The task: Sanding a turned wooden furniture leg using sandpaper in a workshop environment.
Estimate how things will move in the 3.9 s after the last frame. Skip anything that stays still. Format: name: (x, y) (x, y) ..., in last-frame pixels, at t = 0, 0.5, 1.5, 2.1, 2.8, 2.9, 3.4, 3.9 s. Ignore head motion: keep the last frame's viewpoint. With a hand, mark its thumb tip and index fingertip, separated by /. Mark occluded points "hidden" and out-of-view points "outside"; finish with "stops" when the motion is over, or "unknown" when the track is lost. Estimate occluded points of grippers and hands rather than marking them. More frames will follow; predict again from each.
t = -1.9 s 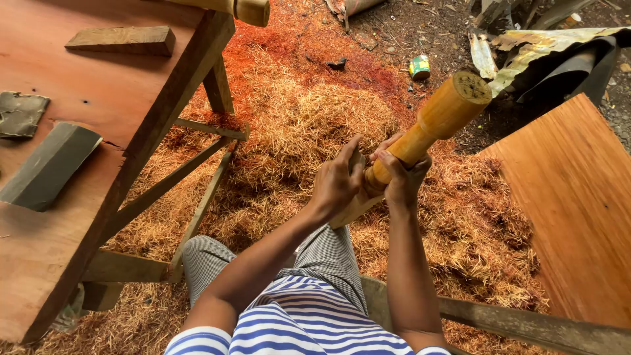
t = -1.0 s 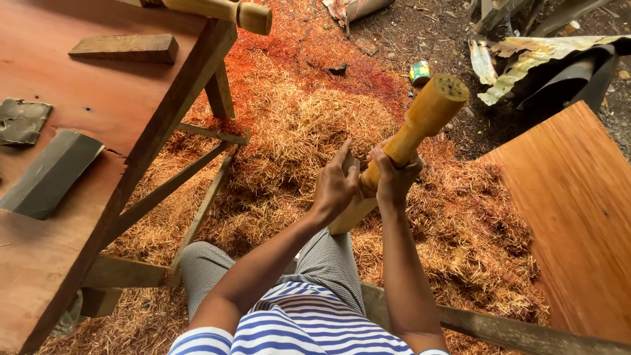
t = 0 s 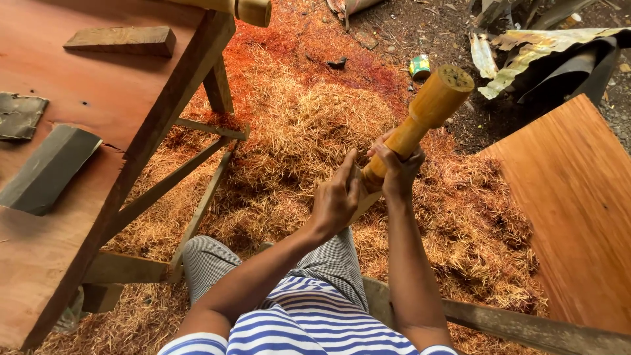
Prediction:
turned wooden furniture leg: (399, 146) (399, 151) (404, 153) (395, 150) (397, 151) (394, 152) (410, 156) (402, 152)
small folded gray sandpaper: (354, 177) (355, 162) (355, 174) (350, 160) (351, 172) (349, 162) (342, 194) (354, 177)
left hand: (355, 180)/(350, 148) (353, 164)/(354, 136) (354, 178)/(355, 147) (351, 163)/(349, 133) (352, 172)/(349, 143) (351, 163)/(345, 131) (344, 195)/(334, 163) (356, 179)/(350, 146)
right hand: (380, 143)/(383, 140) (378, 156)/(383, 143) (385, 156)/(388, 141) (373, 156)/(377, 144) (376, 153)/(380, 145) (372, 156)/(376, 146) (395, 153)/(399, 141) (382, 147)/(388, 142)

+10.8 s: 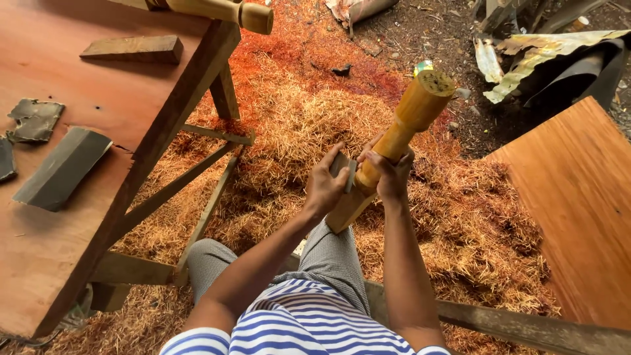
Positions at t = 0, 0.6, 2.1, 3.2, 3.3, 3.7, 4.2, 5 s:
turned wooden furniture leg: (389, 151) (387, 150) (385, 153) (386, 142) (383, 140) (376, 136) (377, 136) (380, 142)
left hand: (348, 171)/(339, 142) (342, 173)/(333, 145) (340, 177)/(335, 150) (345, 180)/(336, 149) (343, 169)/(334, 139) (341, 166)/(328, 136) (339, 163)/(330, 134) (341, 160)/(333, 131)
right hand: (369, 151)/(373, 141) (366, 151)/(369, 141) (365, 158)/(369, 147) (368, 138)/(376, 133) (364, 135)/(373, 131) (359, 129)/(371, 129) (359, 130)/(368, 128) (359, 141)/(364, 136)

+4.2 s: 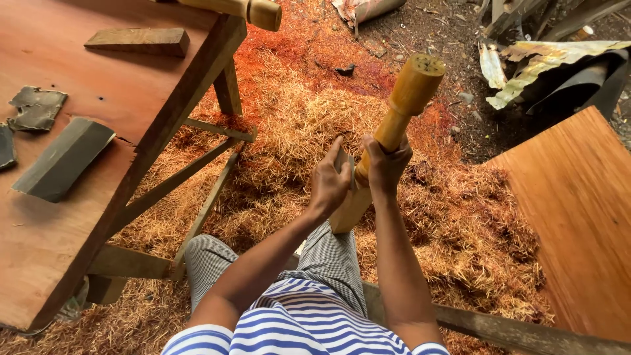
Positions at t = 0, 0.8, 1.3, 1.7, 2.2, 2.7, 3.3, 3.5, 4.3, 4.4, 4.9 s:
turned wooden furniture leg: (385, 141) (388, 148) (405, 156) (408, 157) (398, 155) (399, 150) (401, 153) (405, 161) (436, 174) (431, 167) (408, 159)
small folded gray sandpaper: (346, 165) (347, 162) (340, 190) (354, 178) (354, 165) (353, 168) (355, 177) (345, 161) (357, 199) (357, 198) (357, 184)
left hand: (344, 166)/(336, 136) (347, 163)/(340, 133) (344, 191)/(336, 160) (357, 181)/(352, 150) (351, 167)/(346, 137) (352, 172)/(346, 141) (355, 179)/(350, 149) (348, 161)/(340, 136) (363, 201)/(358, 166) (363, 197)/(357, 164) (360, 185)/(352, 153)
right hand: (367, 134)/(376, 133) (367, 146)/(372, 141) (389, 158)/(392, 144) (385, 160)/(391, 147) (374, 155)/(380, 148) (379, 148)/(383, 144) (381, 153)/(387, 143) (386, 172)/(388, 154) (430, 176)/(426, 162) (421, 166)/(420, 154) (394, 159)/(395, 151)

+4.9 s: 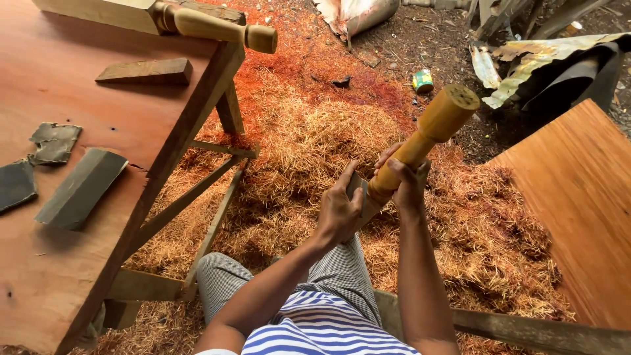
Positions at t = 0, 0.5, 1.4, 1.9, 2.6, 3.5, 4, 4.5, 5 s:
turned wooden furniture leg: (405, 161) (390, 158) (390, 158) (394, 158) (389, 156) (394, 158) (390, 156) stops
small folded gray sandpaper: (358, 188) (351, 171) (348, 177) (349, 178) (346, 184) (349, 186) (346, 178) (344, 191) (333, 179)
left hand: (361, 189)/(351, 159) (350, 176)/(346, 147) (351, 181)/(344, 151) (353, 182)/(347, 154) (349, 184)/(336, 159) (352, 186)/(340, 160) (350, 177)/(337, 155) (347, 190)/(334, 165) (336, 180)/(324, 154)
right hand: (391, 161)/(391, 153) (375, 159)/(377, 147) (375, 159)/(374, 151) (378, 159)/(378, 149) (372, 151)/(378, 146) (379, 154)/(382, 150) (374, 152)/(377, 147) (369, 147)/(374, 144) (370, 152)/(373, 147)

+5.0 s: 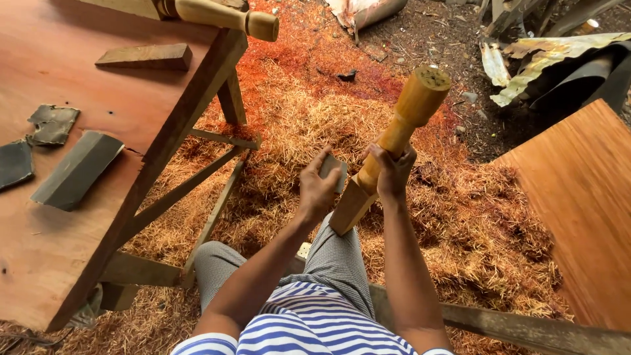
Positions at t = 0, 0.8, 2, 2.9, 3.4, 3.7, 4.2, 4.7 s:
turned wooden furniture leg: (389, 147) (383, 149) (392, 149) (394, 149) (408, 144) (416, 145) (450, 159) (427, 158)
small folded gray sandpaper: (334, 171) (341, 171) (337, 212) (347, 196) (353, 188) (359, 188) (376, 197) (373, 191)
left hand: (338, 172)/(327, 145) (344, 173)/(333, 145) (341, 210)/(345, 183) (363, 198)/(357, 167) (357, 201)/(359, 169) (367, 206)/(372, 169) (376, 213)/(392, 178) (376, 200)/(383, 176)
right hand: (373, 145)/(376, 139) (364, 148)/(367, 145) (385, 144)/(385, 130) (382, 145)/(383, 140) (393, 141)/(391, 137) (402, 141)/(400, 141) (439, 152)/(437, 148) (417, 150)/(417, 146)

